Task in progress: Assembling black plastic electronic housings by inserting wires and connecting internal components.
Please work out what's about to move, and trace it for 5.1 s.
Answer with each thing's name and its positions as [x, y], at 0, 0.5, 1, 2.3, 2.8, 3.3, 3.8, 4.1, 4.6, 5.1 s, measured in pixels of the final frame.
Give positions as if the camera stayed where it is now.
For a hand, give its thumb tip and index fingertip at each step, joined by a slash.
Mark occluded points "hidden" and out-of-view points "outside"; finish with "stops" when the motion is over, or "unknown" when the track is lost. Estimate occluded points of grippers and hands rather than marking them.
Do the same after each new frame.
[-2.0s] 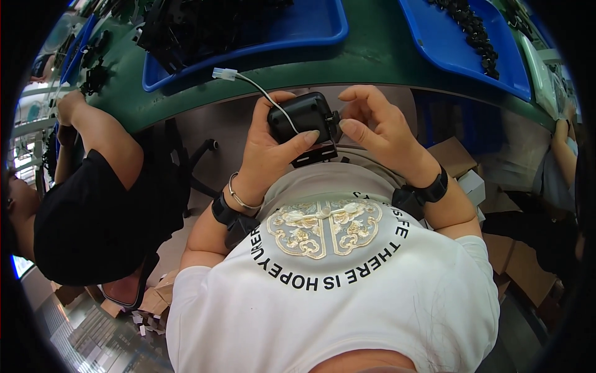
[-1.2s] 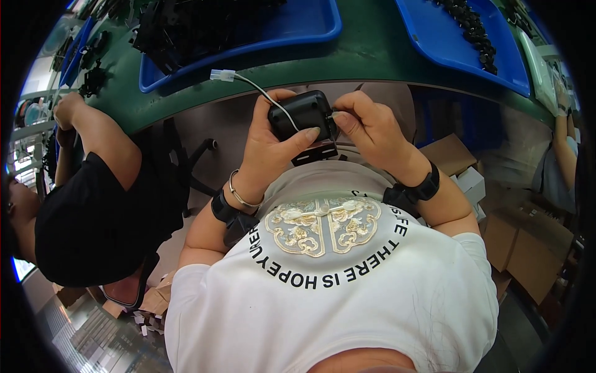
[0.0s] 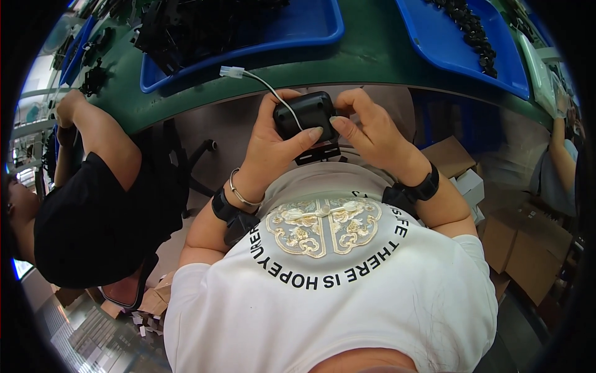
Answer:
black housing with white wire and bracket: [305, 117] [304, 116] [283, 109] [276, 101] [277, 100] [280, 103] [276, 102] [278, 101] [282, 104] [300, 117]
black thumb screw: [338, 114] [326, 105] [311, 95] [302, 90] [303, 90] [307, 90] [302, 92] [304, 91] [309, 92] hidden
left hand: [318, 132]/[298, 96] [318, 132]/[296, 95] [299, 120]/[271, 91] [286, 109]/[262, 87] [286, 111]/[262, 89] [287, 110]/[263, 88] [287, 112]/[262, 91] [290, 112]/[264, 90] [291, 111]/[268, 90] [305, 121]/[288, 96]
right hand: [341, 110]/[344, 114] [333, 99]/[333, 108] [352, 155]/[323, 97] [343, 149]/[317, 87] [339, 156]/[307, 98] [336, 152]/[312, 86] [342, 171]/[308, 102] unknown

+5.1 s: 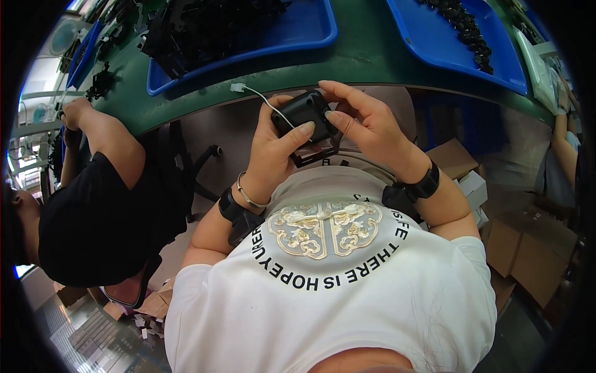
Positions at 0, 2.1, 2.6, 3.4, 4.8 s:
black thumb screw: hidden hidden [337, 125] [332, 123] [330, 111]
left hand: [308, 124]/[292, 99] [278, 121]/[297, 102] [286, 122]/[292, 98] [295, 125]/[292, 101] [300, 121]/[284, 94]
right hand: [333, 116]/[321, 87] [450, 9]/[448, 1] [341, 133]/[340, 115] [331, 130]/[339, 121] [329, 114]/[334, 107]

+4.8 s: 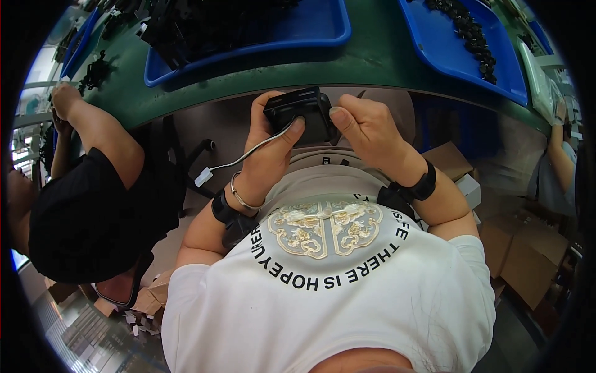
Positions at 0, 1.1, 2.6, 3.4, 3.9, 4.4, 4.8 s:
black housing with white wire and bracket: [300, 116] [295, 108] [278, 101] [282, 99] [305, 111] [311, 97] [317, 83]
black thumb screw: [332, 112] [324, 97] [304, 89] [310, 85] hidden hidden hidden
left hand: [301, 121]/[286, 92] [308, 120]/[295, 97] [290, 107]/[275, 88] [294, 107]/[280, 87] [310, 127]/[296, 89] [272, 84]/[285, 62] [279, 79]/[286, 53]
right hand: [331, 114]/[336, 108] [340, 117]/[326, 89] [325, 137]/[312, 81] [330, 124]/[315, 80] [340, 111]/[326, 79] [343, 105]/[334, 71] [355, 77]/[341, 52]

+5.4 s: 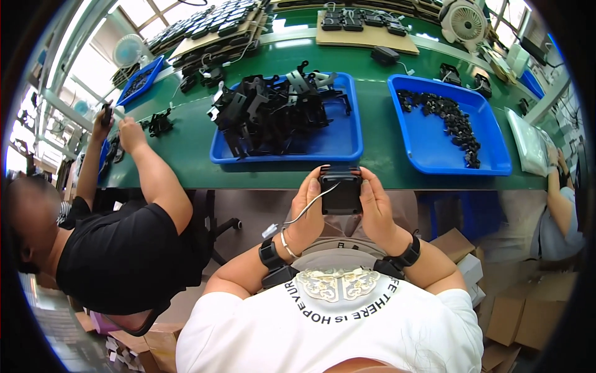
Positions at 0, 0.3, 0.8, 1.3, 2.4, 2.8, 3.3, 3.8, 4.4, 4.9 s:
black housing with white wire and bracket: [341, 191] [340, 191] [368, 135] [361, 55] [367, 63] [367, 63] [367, 63] [367, 63] [367, 63] hidden
black housing with white wire: [353, 23] [353, 23] [353, 23] [353, 23] [351, 25] [353, 21] [319, 91] [306, 204] [297, 214] [303, 203]
black metal U-shaped bracket: hidden hidden hidden hidden hidden hidden hidden hidden [347, 99] [341, 218]
left hand: [317, 180]/[327, 166] [314, 179]/[329, 170] [320, 173]/[324, 149] [285, 179]/[288, 171] [282, 195]/[286, 191] [281, 193]/[284, 188] [310, 186]/[308, 147] [301, 195]/[311, 185] [295, 212]/[304, 198] [302, 200]/[308, 186]
right hand: [362, 185]/[354, 169] [362, 184]/[352, 170] [392, 119]/[376, 113] [373, 51]/[370, 53] [346, 33]/[359, 31] [353, 33]/[365, 25] [343, 124]/[327, 67] [329, 162]/[319, 132] [357, 97]/[350, 90] [344, 221]/[336, 208]

